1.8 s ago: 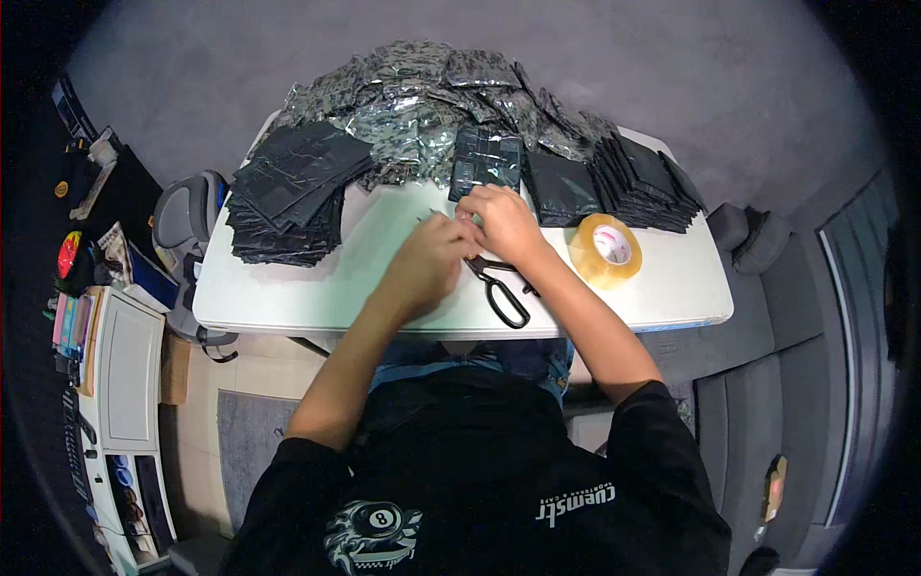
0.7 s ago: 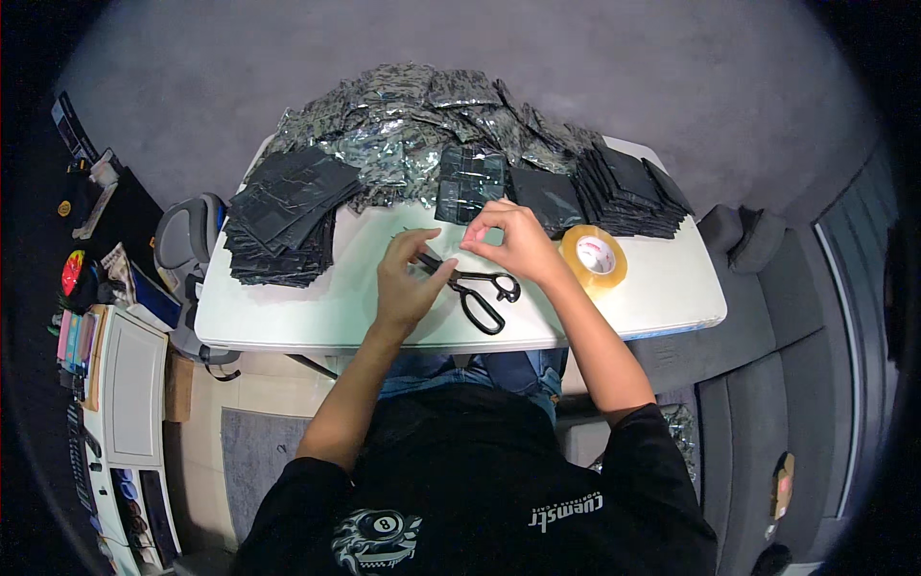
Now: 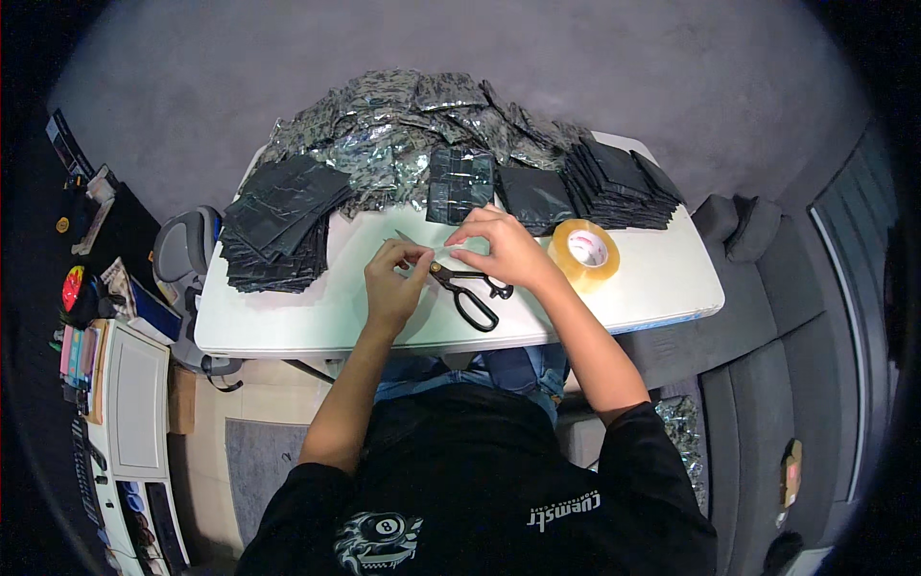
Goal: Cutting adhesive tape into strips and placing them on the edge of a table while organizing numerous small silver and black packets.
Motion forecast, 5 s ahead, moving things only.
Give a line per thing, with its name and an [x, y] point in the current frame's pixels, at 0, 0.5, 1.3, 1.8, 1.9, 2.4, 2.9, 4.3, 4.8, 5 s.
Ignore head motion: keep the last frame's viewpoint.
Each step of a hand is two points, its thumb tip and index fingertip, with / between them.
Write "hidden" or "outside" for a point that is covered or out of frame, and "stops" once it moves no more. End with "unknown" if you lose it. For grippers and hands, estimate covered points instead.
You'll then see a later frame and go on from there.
roll of clear yellowish tape: [584, 253] [584, 253] [584, 253] [584, 253] [584, 253] [584, 253] [584, 253] [600, 256] stops
piece of clear tape: [439, 252] [442, 251] [437, 249] [438, 245] [436, 245] [434, 248] [424, 244] [408, 241] [405, 230] [408, 230]
left hand: [429, 255]/[426, 253] [432, 257]/[429, 256] [427, 255]/[425, 254] [426, 251]/[424, 249] [424, 252]/[423, 250] [424, 252]/[421, 253] [413, 243]/[412, 240] [386, 232]/[384, 229] [384, 224]/[380, 222] [387, 226]/[383, 220]
right hand: [459, 255]/[455, 243] [461, 253]/[456, 243] [458, 255]/[451, 244] [462, 253]/[449, 237] [462, 255]/[448, 238] [463, 254]/[450, 242] [530, 236]/[528, 211] [574, 270]/[590, 243] [499, 308]/[504, 289] [481, 302]/[488, 280]

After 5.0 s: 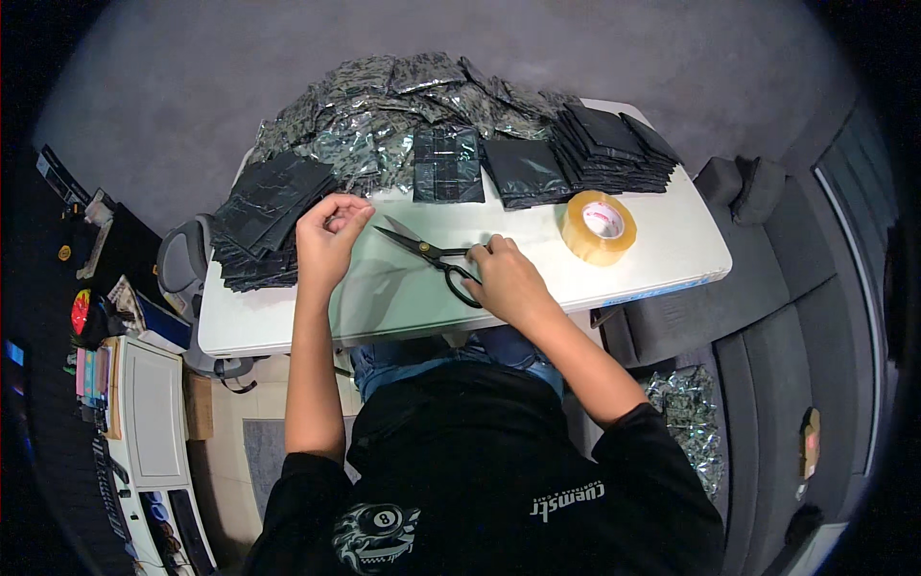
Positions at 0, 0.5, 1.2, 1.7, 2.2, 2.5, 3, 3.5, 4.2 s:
black metal scissors: [436, 256] [462, 266] [463, 278] [420, 312] [407, 306] [402, 301] [399, 297] stops
left hand: [367, 213]/[363, 208] [364, 214]/[357, 210] [361, 212]/[358, 214] [363, 214]/[361, 228] stops
right hand: [472, 280]/[477, 257] [511, 282]/[513, 270] [488, 310]/[485, 312] [428, 348]/[423, 357] [408, 339]/[401, 345] [401, 331]/[395, 339] [397, 326]/[391, 338] [396, 327]/[392, 341] [397, 325]/[396, 344]

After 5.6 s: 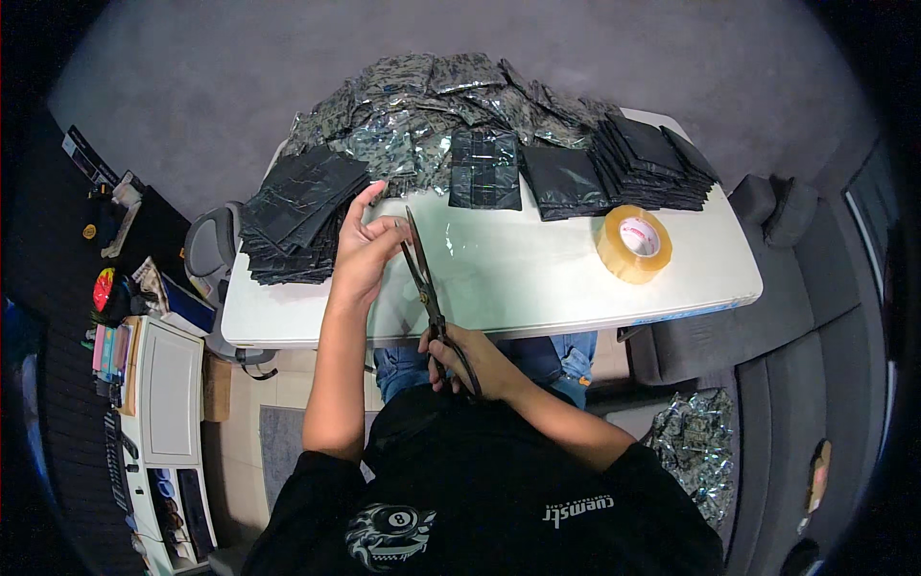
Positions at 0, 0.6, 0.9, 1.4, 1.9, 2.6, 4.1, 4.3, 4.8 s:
left hand: [403, 229]/[386, 186] [403, 219]/[388, 183] [402, 223]/[387, 192] [401, 225]/[385, 196] [402, 226]/[385, 199] [404, 226]/[385, 199] [415, 234]/[380, 157] [422, 240]/[389, 161] [413, 223]/[378, 161]
right hand: [429, 339]/[426, 350] [428, 358]/[426, 354] [429, 348]/[427, 347] [423, 344]/[426, 348] [426, 338]/[426, 346] [428, 332]/[431, 352] unknown

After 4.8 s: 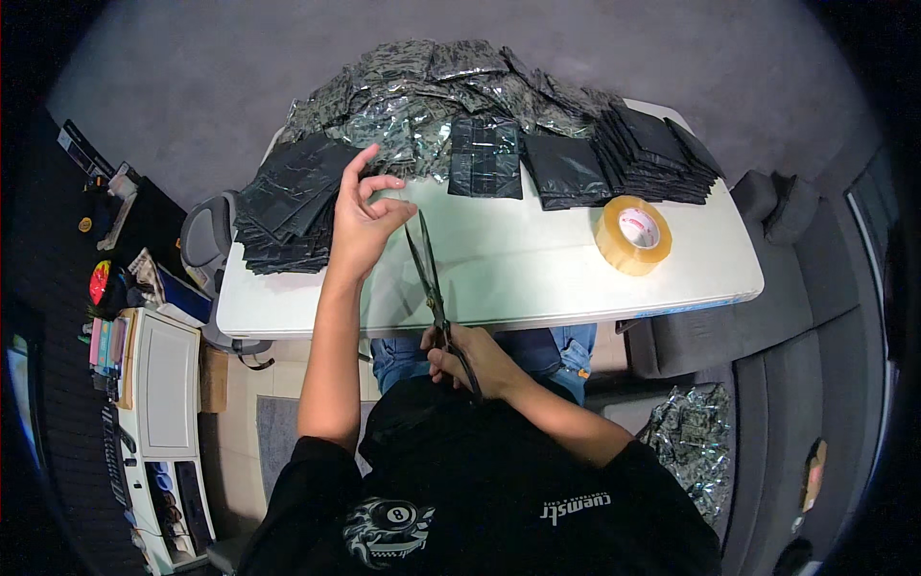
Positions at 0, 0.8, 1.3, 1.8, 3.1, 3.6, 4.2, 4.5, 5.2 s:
black metal scissors: [436, 305] [440, 306] [439, 299] [441, 292] [440, 287] [444, 283] [446, 287] stops
left hand: [411, 211]/[376, 148] [412, 206]/[376, 147] [412, 203]/[379, 155] [412, 202]/[377, 158] [411, 205]/[374, 161] [411, 204]/[371, 159] [393, 187]/[345, 129] [423, 208]/[394, 135] [430, 212]/[404, 130]
right hand: [425, 349]/[428, 347] [429, 345]/[431, 349] [426, 338]/[429, 342] [428, 329]/[430, 335] [433, 318]/[437, 338] [435, 314]/[439, 337] [435, 318]/[439, 339] [435, 322]/[435, 336] [436, 326]/[438, 337]

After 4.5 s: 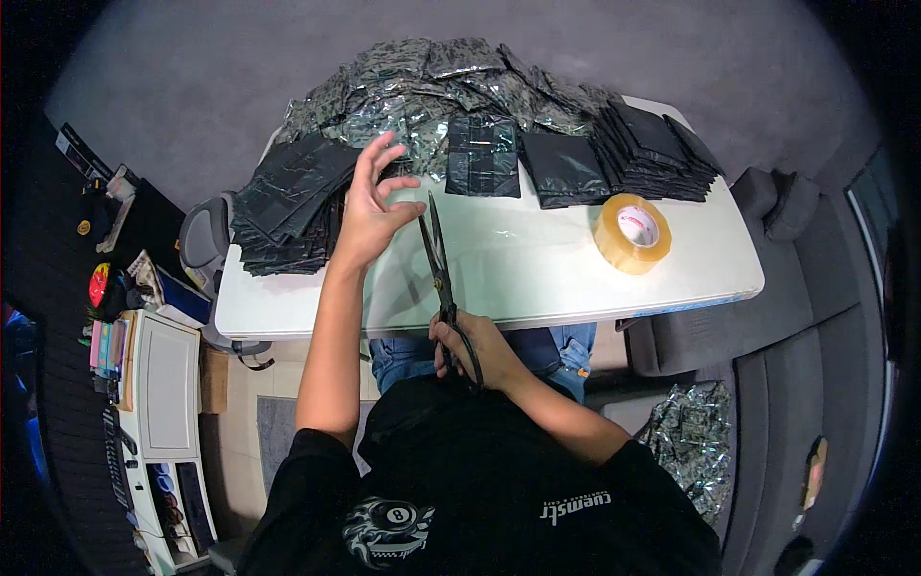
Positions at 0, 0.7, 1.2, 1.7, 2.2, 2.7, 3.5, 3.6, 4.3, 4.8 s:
black metal scissors: [443, 288] [447, 290] [450, 289] [449, 288] [449, 295] [454, 295] [451, 289] [451, 288] [446, 279] [443, 209]
left hand: [422, 207]/[393, 134] [428, 211]/[403, 129] [433, 213]/[402, 128] [434, 211]/[402, 129] [425, 203]/[399, 126] [425, 206]/[400, 129] [425, 207]/[399, 129] [425, 207]/[399, 129] [340, 180]/[272, 134] [369, 208]/[294, 144]
right hand: [434, 322]/[434, 336] [435, 326]/[437, 336] [433, 330]/[444, 338] [434, 325]/[442, 333] [432, 337]/[439, 339] [437, 330]/[442, 341] [439, 320]/[443, 341] [439, 320]/[444, 341] [451, 317]/[468, 315] [465, 218]/[465, 194]

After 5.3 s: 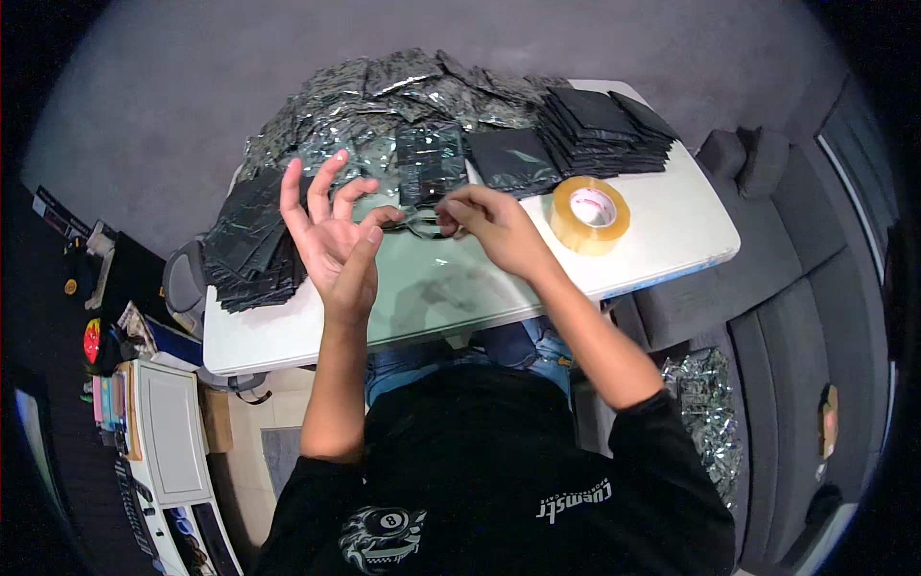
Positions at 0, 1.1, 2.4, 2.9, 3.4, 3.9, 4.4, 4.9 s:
left hand: [379, 225]/[299, 159] [680, 241]/[677, 151] [701, 251]/[697, 179] [708, 255]/[700, 181] [713, 259]/[701, 182] [691, 260]/[713, 201] [683, 251]/[695, 187] [690, 254]/[695, 189]
right hand: [445, 223]/[437, 219] [652, 264]/[649, 258] [687, 265]/[678, 268] [681, 266]/[671, 282] [702, 260]/[698, 252] [677, 279]/[677, 276] [678, 273]/[674, 271] [678, 271]/[674, 271]

